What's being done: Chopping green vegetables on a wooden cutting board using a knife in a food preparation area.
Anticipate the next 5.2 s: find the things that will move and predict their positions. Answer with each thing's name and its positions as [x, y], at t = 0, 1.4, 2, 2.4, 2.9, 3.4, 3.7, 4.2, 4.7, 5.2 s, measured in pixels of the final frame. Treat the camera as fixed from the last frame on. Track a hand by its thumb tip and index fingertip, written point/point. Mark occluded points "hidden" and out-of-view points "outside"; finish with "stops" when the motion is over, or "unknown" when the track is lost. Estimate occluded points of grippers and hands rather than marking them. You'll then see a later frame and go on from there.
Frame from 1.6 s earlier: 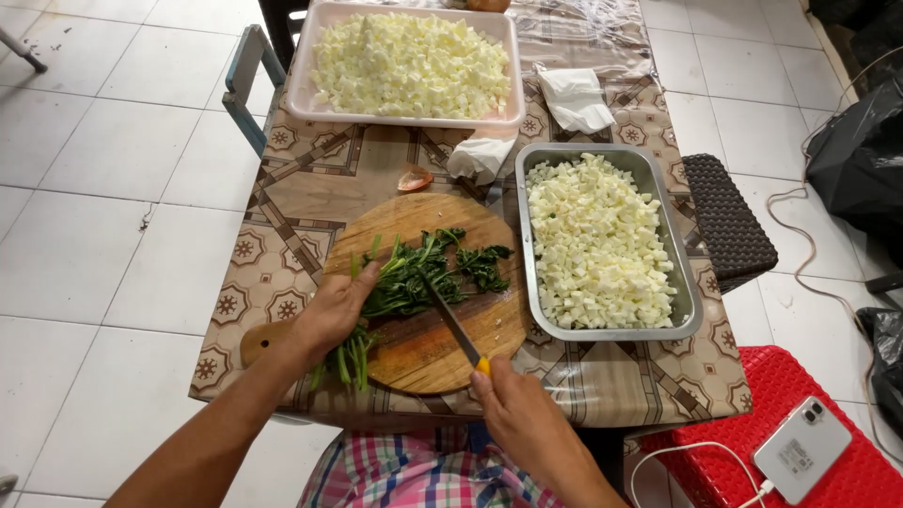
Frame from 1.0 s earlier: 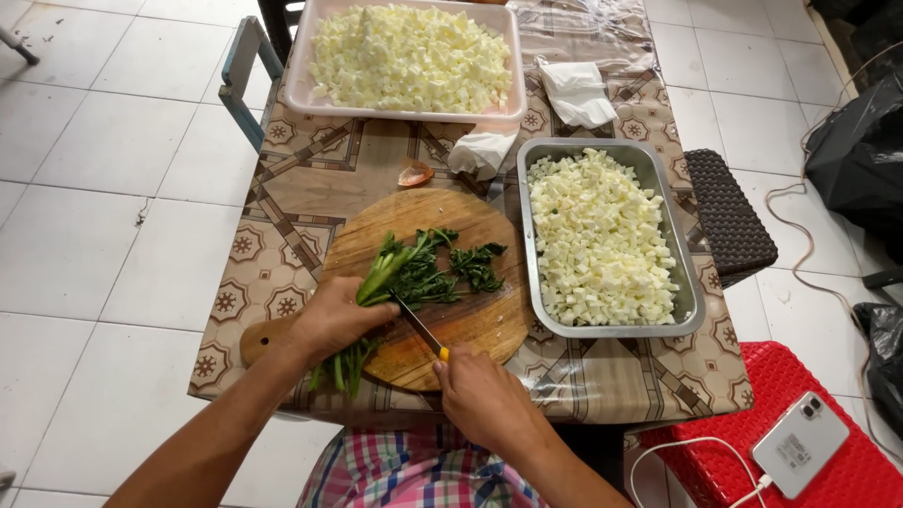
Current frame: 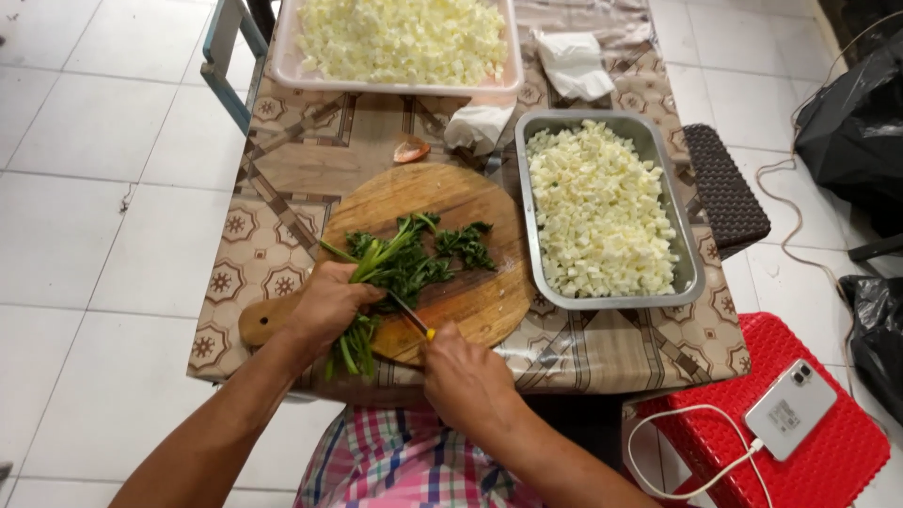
yellow-handled knife: [416, 319] [511, 298] [529, 291] [530, 285] [528, 284] [530, 282] [532, 282] [532, 284] [534, 283] [518, 285]
bunch of leafy greens: [378, 279] [432, 231] [421, 266] [417, 265] [416, 268] [411, 275] [411, 275] [417, 266] [408, 271] [413, 262]
small bundle of green stalks: hidden hidden hidden hidden hidden [414, 195] [414, 143] [394, 165] [404, 161] [377, 169]
left hand: [387, 293]/[365, 299] [440, 216]/[446, 213] [423, 294]/[424, 240] [441, 239]/[435, 236] [427, 240]/[426, 245] [399, 207]/[405, 211] [414, 162]/[405, 144] [421, 244]/[419, 236] [399, 177]/[399, 189] [436, 308]/[391, 232]
right hand: [442, 350]/[443, 371] [516, 331]/[536, 359] [535, 329]/[552, 355] [536, 327]/[553, 352] [533, 327]/[553, 349] [538, 329]/[557, 348] [539, 328]/[558, 347] [540, 328]/[557, 348] [542, 328]/[560, 347] [532, 333]/[544, 348]

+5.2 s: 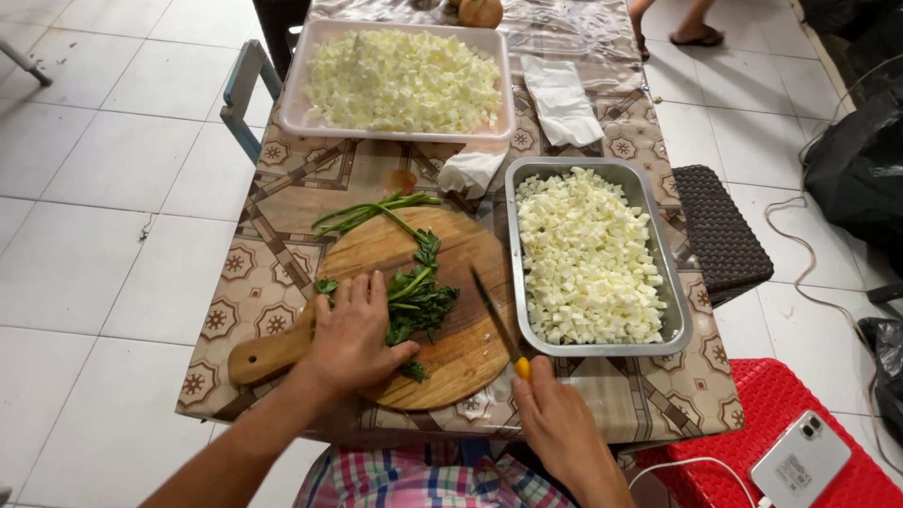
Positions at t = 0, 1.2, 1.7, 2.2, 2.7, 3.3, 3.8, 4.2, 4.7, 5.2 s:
yellow-handled knife: [502, 329] [410, 346] [412, 350] [403, 346] [392, 331] [418, 369] [454, 349] [487, 342] [509, 346] [463, 330]
bunch of leafy greens: [399, 303] [396, 315] [397, 317] [399, 312] [399, 315] [404, 316] [425, 305] [421, 304] [427, 301] [413, 316]
left hand: [421, 348]/[380, 272] [384, 341]/[373, 339] [370, 335]/[374, 327] [368, 341]/[374, 335] [368, 334]/[373, 336] [372, 340]/[370, 356] [408, 299]/[396, 299] [394, 313]/[391, 301] [461, 333]/[424, 275] [401, 332]/[408, 322]
right hand: [514, 378]/[527, 393] [429, 397]/[448, 408] [433, 401]/[452, 413] [418, 389]/[435, 406] [417, 378]/[425, 395] [444, 413]/[445, 426] [462, 393]/[476, 418] [494, 387]/[506, 415] [518, 390]/[528, 420] [481, 376]/[498, 384]

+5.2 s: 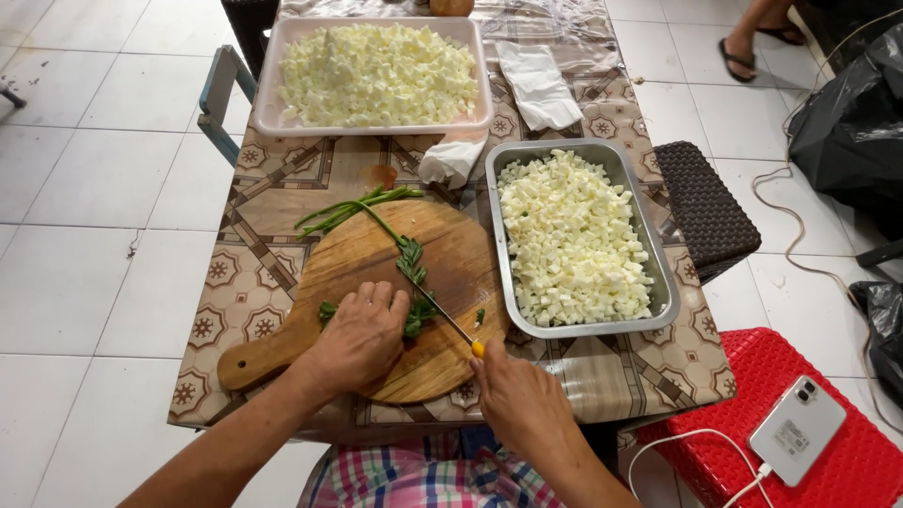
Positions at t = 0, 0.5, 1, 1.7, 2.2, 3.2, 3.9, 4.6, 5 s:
yellow-handled knife: [450, 319] [430, 313] [516, 313] [519, 321] [518, 320] [510, 319] [495, 326] [490, 321] [483, 318]
bunch of leafy greens: [401, 309] [395, 316] [422, 265] [438, 295] [417, 298] stops
small bundle of green stalks: [357, 206] [357, 206] [357, 206] [357, 206] [363, 205] [346, 199] [341, 208] [335, 206] [339, 198]
left hand: [389, 326]/[395, 315] [389, 330]/[378, 333] [421, 278]/[414, 261] [445, 331]/[438, 263] [357, 214]/[373, 193] [338, 200]/[344, 205] [321, 219]/[326, 227] [332, 225]/[326, 211] [335, 205]/[327, 208]
right hand: [471, 363]/[489, 369] [465, 352]/[471, 361] [523, 360]/[539, 388] [528, 366]/[548, 396] [526, 369]/[548, 396] [521, 368]/[545, 393] [508, 372]/[532, 399] [502, 367]/[527, 386] [497, 367]/[524, 383]

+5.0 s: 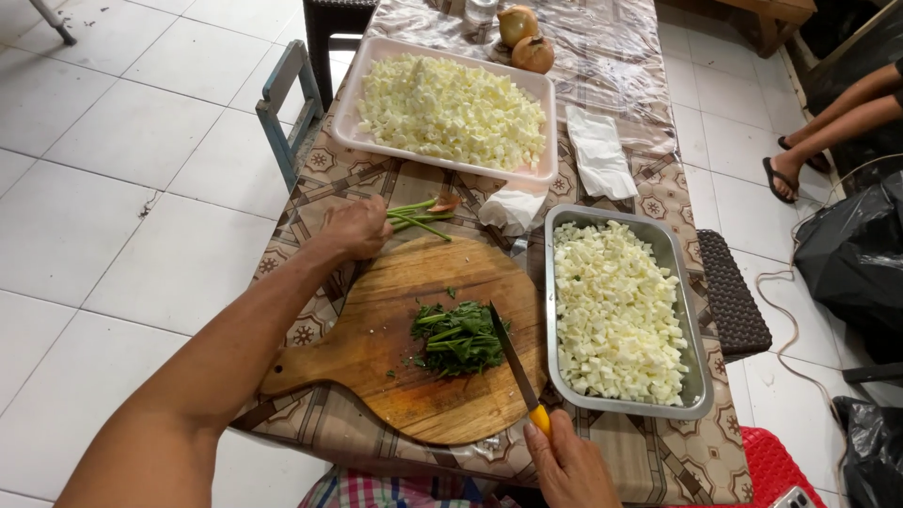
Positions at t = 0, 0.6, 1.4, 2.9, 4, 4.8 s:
yellow-handled knife: [519, 371] [513, 374] [405, 399] [521, 390] [519, 368] [520, 369]
small bundle of green stalks: [394, 219] [399, 212] [385, 348] [409, 298] hidden hidden
left hand: [392, 226]/[383, 226] [391, 231]/[400, 232] [351, 372]/[358, 381] [396, 315]/[393, 317] [475, 353]/[478, 310] [492, 344]/[493, 300]
right hand: [527, 424]/[549, 446] [526, 427]/[542, 455] [423, 448]/[441, 456] [523, 440]/[534, 477] [521, 418]/[527, 433] [523, 420]/[526, 435]

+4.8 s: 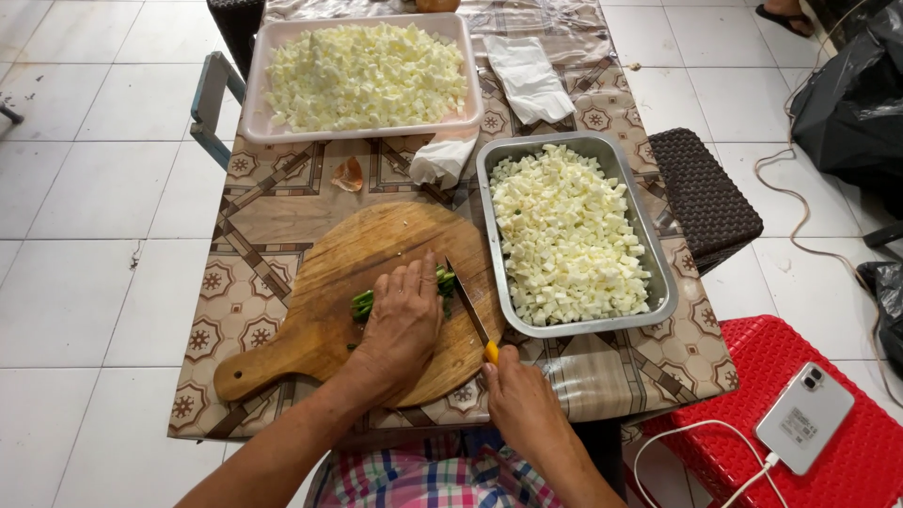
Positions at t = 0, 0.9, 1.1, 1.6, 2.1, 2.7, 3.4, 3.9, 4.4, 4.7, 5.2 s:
yellow-handled knife: [474, 317] [478, 319] [479, 316] [482, 314] [481, 310] [620, 275] [471, 321] [468, 320] [471, 316] [468, 313] [454, 309]
left hand: [438, 299]/[430, 256] [447, 288]/[435, 266] [446, 284]/[436, 262] [448, 290]/[437, 273] [451, 289]/[433, 273] [448, 292]/[430, 269] [433, 290]/[432, 263] [429, 289]/[427, 277] stops
right hand: [486, 365]/[493, 378] [489, 370]/[499, 381] [490, 367]/[499, 378] [491, 360]/[507, 377] [492, 363]/[502, 379] [588, 345]/[569, 357] [484, 367]/[498, 380] [484, 363]/[493, 381] [495, 364]/[502, 380] [479, 358]/[494, 379] [482, 358]/[480, 372]

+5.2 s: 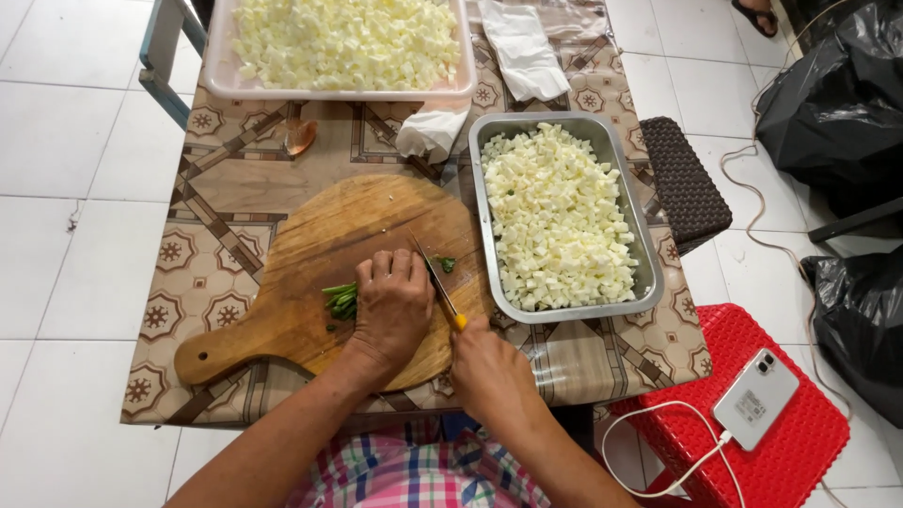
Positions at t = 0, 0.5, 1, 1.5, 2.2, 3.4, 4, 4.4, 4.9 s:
yellow-handled knife: [442, 291] [446, 292] [446, 289] [459, 303] [455, 304] [441, 301] [443, 297] [439, 306] [426, 287]
left hand: [425, 278]/[415, 263] [424, 278]/[412, 260] [425, 284]/[418, 282] [419, 284]/[410, 284] [423, 283]/[414, 282] [410, 285]/[411, 273] [416, 292]/[407, 277] [402, 292]/[401, 269] [411, 294]/[401, 272]
right hand: [470, 342]/[467, 357] [462, 337]/[472, 351] [464, 333]/[475, 346] [474, 344]/[490, 363] [471, 356]/[482, 365] [457, 346]/[469, 365] [458, 341]/[471, 353] [452, 353]/[466, 370] [442, 340]/[460, 352]

